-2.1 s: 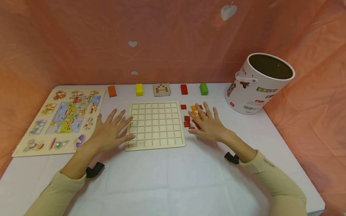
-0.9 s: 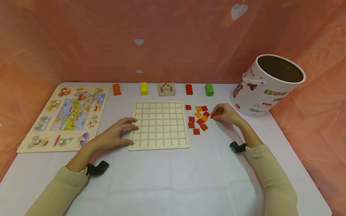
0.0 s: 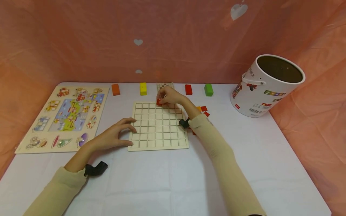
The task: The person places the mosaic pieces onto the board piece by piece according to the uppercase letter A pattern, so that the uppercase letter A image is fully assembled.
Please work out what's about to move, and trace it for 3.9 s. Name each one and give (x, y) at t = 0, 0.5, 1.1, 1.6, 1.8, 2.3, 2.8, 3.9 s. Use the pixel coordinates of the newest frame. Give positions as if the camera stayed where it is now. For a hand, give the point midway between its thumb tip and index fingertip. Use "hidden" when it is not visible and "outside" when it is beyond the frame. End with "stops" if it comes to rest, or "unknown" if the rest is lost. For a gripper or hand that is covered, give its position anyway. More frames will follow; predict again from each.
red square tile: (204, 109) (204, 109) (204, 109) (204, 109) (204, 109) (205, 109) (191, 103) (152, 110)
right hand: (156, 101) (155, 103) (158, 101) (194, 103) (200, 107) (201, 109) (187, 103) (148, 109)

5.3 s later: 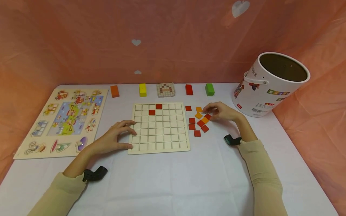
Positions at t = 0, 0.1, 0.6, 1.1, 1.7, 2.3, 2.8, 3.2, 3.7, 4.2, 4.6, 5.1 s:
red square tile: (208, 116) (208, 116) (199, 109) (167, 109) (166, 112) stops
red square tile: (188, 109) (188, 109) (188, 109) hidden hidden (188, 108) (189, 106) (164, 103) (145, 117) stops
right hand: (204, 115) (204, 116) (194, 109) (164, 108) (164, 110) (184, 107) (185, 106) (162, 103) (141, 115) (141, 117) (141, 115) (170, 109)

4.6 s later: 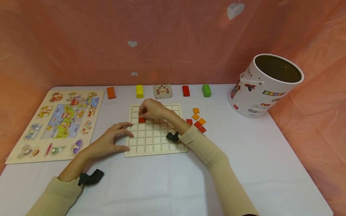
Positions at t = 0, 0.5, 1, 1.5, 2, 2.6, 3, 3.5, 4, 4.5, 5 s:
red square tile: (189, 121) (189, 121) (189, 122) (189, 120) (158, 116) (142, 125) stops
right hand: (138, 116) (167, 111) (184, 120) (184, 120) (155, 115) (137, 124) (138, 125) (140, 137) (160, 129) (185, 128) (184, 130)

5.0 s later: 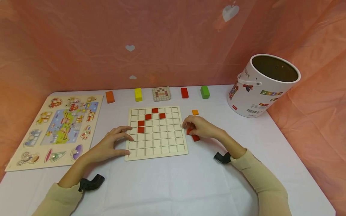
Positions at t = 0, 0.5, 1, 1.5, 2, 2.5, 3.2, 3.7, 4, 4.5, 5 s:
red square tile: (190, 130) (155, 135) (142, 137) stops
red square tile: (196, 138) (196, 138) (196, 138) (196, 138) (196, 138) (196, 138) (196, 137) (173, 120) (170, 120) stops
right hand: (184, 132) (151, 135) (141, 136) (144, 148) (147, 146) (194, 132) (193, 139) (171, 120) (168, 119) (169, 119) (191, 124)

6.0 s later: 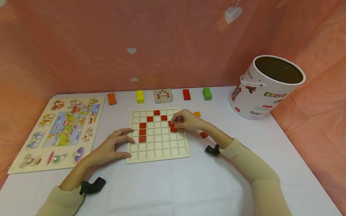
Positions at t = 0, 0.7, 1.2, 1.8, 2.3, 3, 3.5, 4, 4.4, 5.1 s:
red square tile: (204, 134) (204, 134) (204, 134) (204, 134) (204, 134) (194, 130) (175, 134) (173, 135) stops
right hand: (171, 126) (171, 127) (173, 137) (190, 135) (198, 135) (190, 134) (170, 135) (169, 135) (170, 134) (172, 148)

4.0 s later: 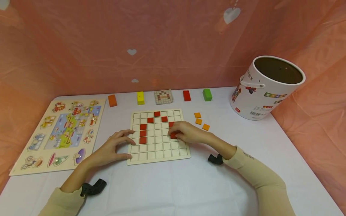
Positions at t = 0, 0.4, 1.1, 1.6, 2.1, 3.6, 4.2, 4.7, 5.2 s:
orange square tile: (197, 115) (197, 115) (197, 115) (197, 115) (197, 115) (153, 128) (151, 132) stops
right hand: (170, 136) (170, 135) (173, 149) (186, 127) (192, 112) (148, 126) (146, 131) (149, 125) (188, 119)

